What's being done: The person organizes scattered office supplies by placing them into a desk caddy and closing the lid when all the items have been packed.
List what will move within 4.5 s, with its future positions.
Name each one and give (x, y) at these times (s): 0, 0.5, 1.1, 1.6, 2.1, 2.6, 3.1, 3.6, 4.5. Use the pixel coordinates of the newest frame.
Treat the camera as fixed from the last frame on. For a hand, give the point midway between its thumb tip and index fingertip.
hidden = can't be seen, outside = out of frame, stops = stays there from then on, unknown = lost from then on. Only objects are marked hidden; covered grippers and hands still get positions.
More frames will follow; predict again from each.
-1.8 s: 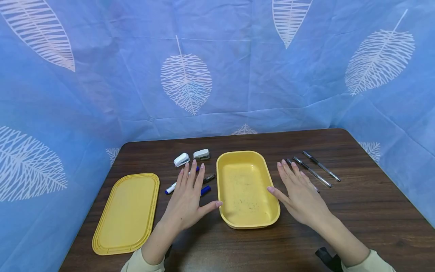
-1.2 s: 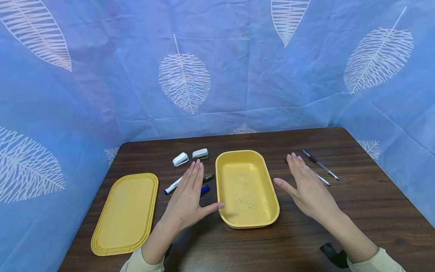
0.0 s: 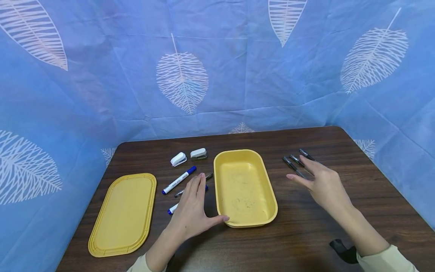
right hand: (300, 167) (308, 167) (312, 174) (311, 179) (310, 182) (311, 182) (311, 183) (313, 184) (316, 183)

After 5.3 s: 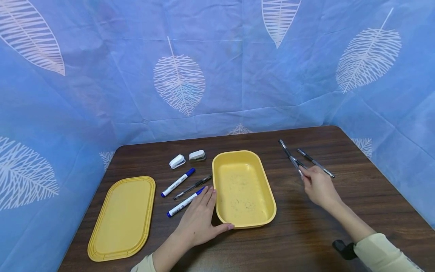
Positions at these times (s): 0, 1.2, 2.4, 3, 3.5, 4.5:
clear pen with black cap: (292, 159) (254, 153) (230, 179) (227, 187) (225, 197) (223, 201)
right hand: (307, 172) (269, 169) (241, 194) (236, 196) (231, 203) (231, 208)

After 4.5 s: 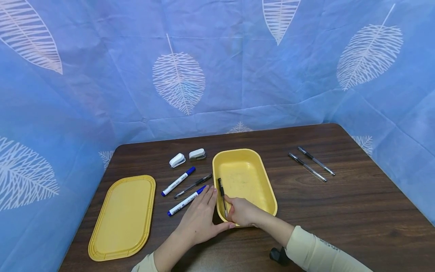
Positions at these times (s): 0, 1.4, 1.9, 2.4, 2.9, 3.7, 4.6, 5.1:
right hand: (231, 207) (230, 206) (230, 207) (230, 206) (230, 206) (230, 201) (248, 167) (260, 154)

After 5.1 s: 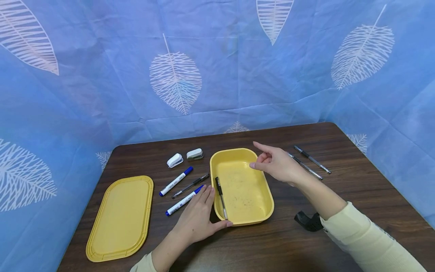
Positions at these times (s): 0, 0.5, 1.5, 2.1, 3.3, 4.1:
right hand: (257, 153) (270, 139) (292, 139) (300, 142) (307, 157) (307, 161)

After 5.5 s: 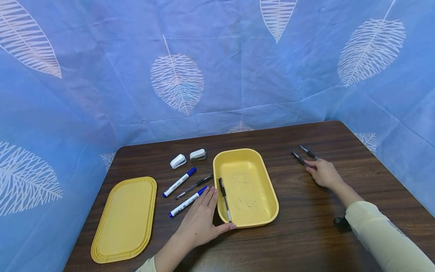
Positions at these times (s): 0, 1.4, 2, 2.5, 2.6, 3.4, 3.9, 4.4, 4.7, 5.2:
clear pen with black cap: (308, 167) (287, 152) (266, 155) (250, 162) (248, 163) (240, 180) (237, 188) (239, 193) (239, 195) (237, 199)
right hand: (310, 164) (292, 150) (271, 152) (254, 160) (252, 161) (244, 177) (240, 186) (241, 189) (241, 191) (238, 195)

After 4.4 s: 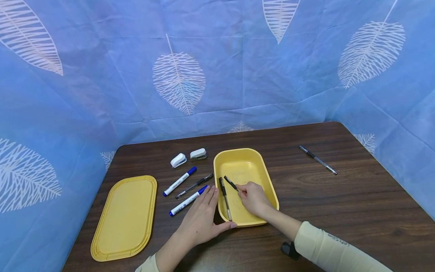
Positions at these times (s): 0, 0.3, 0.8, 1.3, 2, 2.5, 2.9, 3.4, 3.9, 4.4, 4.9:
clear pen with black cap: (240, 193) (240, 195) (238, 199) (235, 199) stops
right hand: (242, 189) (242, 190) (239, 195) (237, 195) (236, 194) (235, 194) (236, 192) (235, 191) (236, 186) (238, 177) (253, 153)

